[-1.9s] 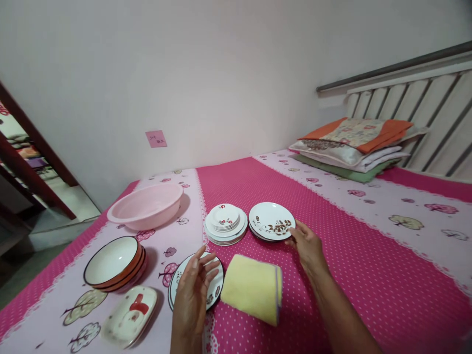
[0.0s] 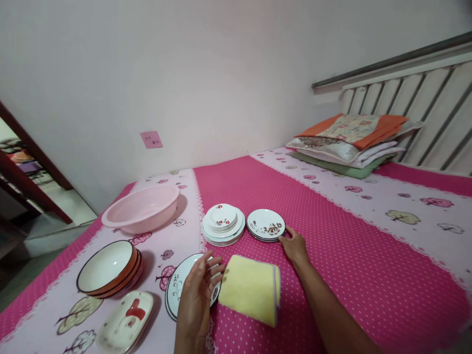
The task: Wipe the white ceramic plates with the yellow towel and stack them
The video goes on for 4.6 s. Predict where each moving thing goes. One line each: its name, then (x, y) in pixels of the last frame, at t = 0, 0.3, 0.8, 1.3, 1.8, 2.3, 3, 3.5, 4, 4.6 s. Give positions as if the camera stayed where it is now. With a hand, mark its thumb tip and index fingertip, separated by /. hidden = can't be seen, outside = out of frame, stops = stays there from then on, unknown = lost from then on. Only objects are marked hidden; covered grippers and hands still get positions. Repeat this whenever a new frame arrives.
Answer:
white floral plate with dark rim: (190, 284) (190, 284) (190, 284) (190, 289) (192, 290) (198, 278) (180, 272) (189, 272) (190, 275) (192, 277)
yellow towel: (250, 289) (250, 289) (250, 289) (250, 289) (250, 289) (250, 289) (250, 289) (249, 298) (259, 280) (263, 281)
left hand: (205, 260)/(211, 253) (191, 262)/(195, 257) (153, 276)/(155, 272) (168, 276)/(169, 274) (176, 280)/(181, 281) (173, 274)/(177, 273) (167, 277)/(173, 264) (174, 274)/(178, 262) unknown
right hand: (279, 236)/(282, 224) (279, 235)/(281, 225) (275, 230)/(276, 223) (223, 277)/(216, 269) (220, 280)/(216, 264) (222, 269)/(222, 249) (247, 241)/(244, 237) (250, 270)/(260, 270) (269, 257)/(272, 256) (280, 272)/(286, 268)

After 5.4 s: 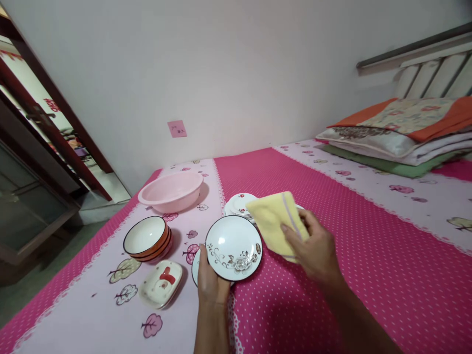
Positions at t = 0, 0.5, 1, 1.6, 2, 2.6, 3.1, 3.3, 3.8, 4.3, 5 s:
white floral plate with dark rim: (234, 248) (253, 259) (238, 252) (255, 257) (238, 252) (256, 258) (240, 254) (246, 258) (279, 290) (261, 265) (244, 250)
yellow towel: (279, 224) (245, 240) (261, 257) (244, 246) (255, 270) (245, 247) (277, 241) (295, 233) (266, 235) (264, 219) (270, 232)
left hand: (205, 244)/(218, 233) (227, 246)/(233, 234) (219, 242)/(227, 233) (218, 243)/(236, 235) (222, 244)/(228, 234) (217, 244)/(238, 233) (214, 242)/(226, 234) (223, 242)/(233, 236) (257, 257)/(260, 256) (238, 244)/(245, 243) (219, 243)/(225, 237)
right hand: (283, 226)/(286, 217) (251, 263)/(232, 250) (271, 263)/(257, 264) (252, 268)/(230, 260) (270, 283)/(254, 290) (252, 266)/(232, 258) (287, 245)/(281, 250) (297, 222)/(295, 224) (276, 241)/(267, 237) (272, 225)/(263, 223) (262, 235)/(261, 229)

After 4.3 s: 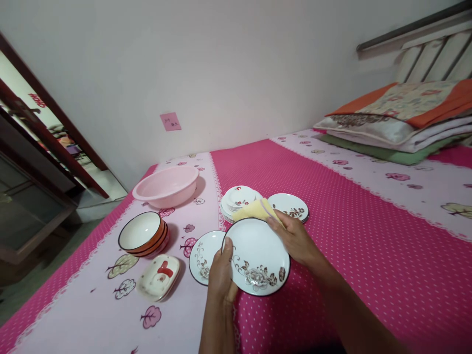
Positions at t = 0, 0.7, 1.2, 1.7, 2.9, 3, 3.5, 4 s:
white floral plate with dark rim: (256, 257) (239, 242) (234, 253) (231, 244) (215, 249) (214, 251) (217, 246) (221, 247)
yellow towel: (257, 211) (265, 224) (256, 230) (259, 269) (234, 239) (236, 245) (226, 249) (244, 233)
left hand: (233, 237)/(240, 235) (213, 237)/(220, 231) (205, 238)/(212, 235) (203, 236)/(212, 234) (196, 232)/(207, 222) (196, 236)/(207, 223) (188, 241)/(210, 227) (187, 241)/(210, 224)
right hand: (266, 217)/(258, 215) (256, 227)/(256, 221) (249, 231)/(245, 226) (248, 235)/(241, 227) (242, 264)/(225, 241) (237, 268)/(218, 248) (231, 273)/(207, 259) (251, 255)/(230, 237)

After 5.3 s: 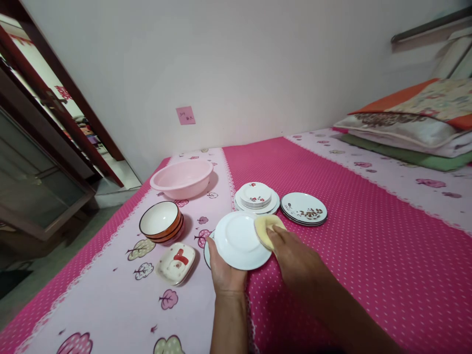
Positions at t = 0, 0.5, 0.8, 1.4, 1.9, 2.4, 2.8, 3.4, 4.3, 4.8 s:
white floral plate with dark rim: (243, 240) (250, 247) (254, 241) (230, 240) (238, 240) (252, 242) (257, 235) (272, 257) (270, 256) (253, 240)
yellow towel: (269, 231) (250, 228) (251, 243) (280, 225) (254, 239) (277, 226) (258, 243) (275, 232) (279, 227) (264, 262)
left hand: (210, 234)/(227, 219) (222, 232)/(244, 218) (220, 236)/(240, 225) (202, 235)/(209, 219) (217, 232)/(237, 220) (227, 232)/(247, 224) (228, 231)/(250, 227) (256, 246)/(259, 225) (240, 227)/(267, 220) (225, 228)/(252, 226)
right hand: (281, 249)/(266, 229) (261, 249)/(243, 230) (240, 266)/(229, 259) (299, 230)/(276, 218) (266, 264)/(247, 249) (276, 243)/(263, 239) (260, 261)/(246, 260) (276, 257)/(247, 233) (275, 241)/(255, 221) (272, 286)/(249, 290)

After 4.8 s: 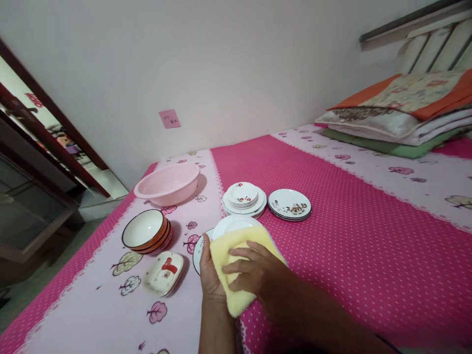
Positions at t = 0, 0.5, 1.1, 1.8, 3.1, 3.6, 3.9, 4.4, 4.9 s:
white floral plate with dark rim: (238, 243) (226, 244) (237, 249) (226, 237) (223, 243) (238, 241) (258, 226) (251, 229) (253, 255)
yellow towel: (243, 265) (271, 238) (252, 225) (240, 294) (277, 262) stops
left hand: (210, 233)/(237, 228) (197, 237)/(206, 225) (207, 237)/(223, 226) (201, 242)/(224, 233) (195, 238)/(202, 223) (227, 229)/(232, 219) (214, 225)/(219, 219) (239, 233)/(237, 226) (232, 233)/(230, 227)
right hand: (255, 288)/(232, 296) (265, 255)/(268, 268) (275, 237)/(249, 220) (252, 277)/(233, 264) (271, 226)/(267, 216) (248, 262)/(236, 228) (266, 234)/(267, 207) (263, 227)/(257, 216) (271, 233)/(267, 238)

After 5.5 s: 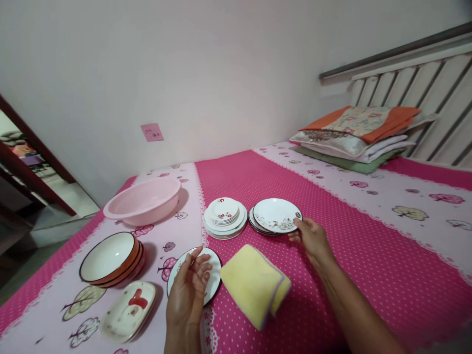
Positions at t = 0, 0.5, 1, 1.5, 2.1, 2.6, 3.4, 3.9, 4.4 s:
yellow towel: (255, 284) (255, 284) (255, 284) (255, 284) (255, 284) (255, 284) (255, 292) (261, 299) (258, 301)
left hand: (194, 254)/(200, 248) (194, 255)/(201, 249) (195, 257)/(202, 250) (196, 256)/(203, 249) (198, 256)/(205, 250) (202, 253)/(210, 249) (264, 320)/(240, 291) (243, 302)/(233, 290) (237, 298)/(234, 304)
right hand: (289, 217)/(294, 219) (286, 220)/(291, 224) (283, 226)/(286, 223) (282, 227)/(285, 218) (281, 225)/(284, 216) (287, 225)/(290, 219) (270, 282)/(270, 277) (271, 307)/(274, 308) (267, 314)/(262, 324)

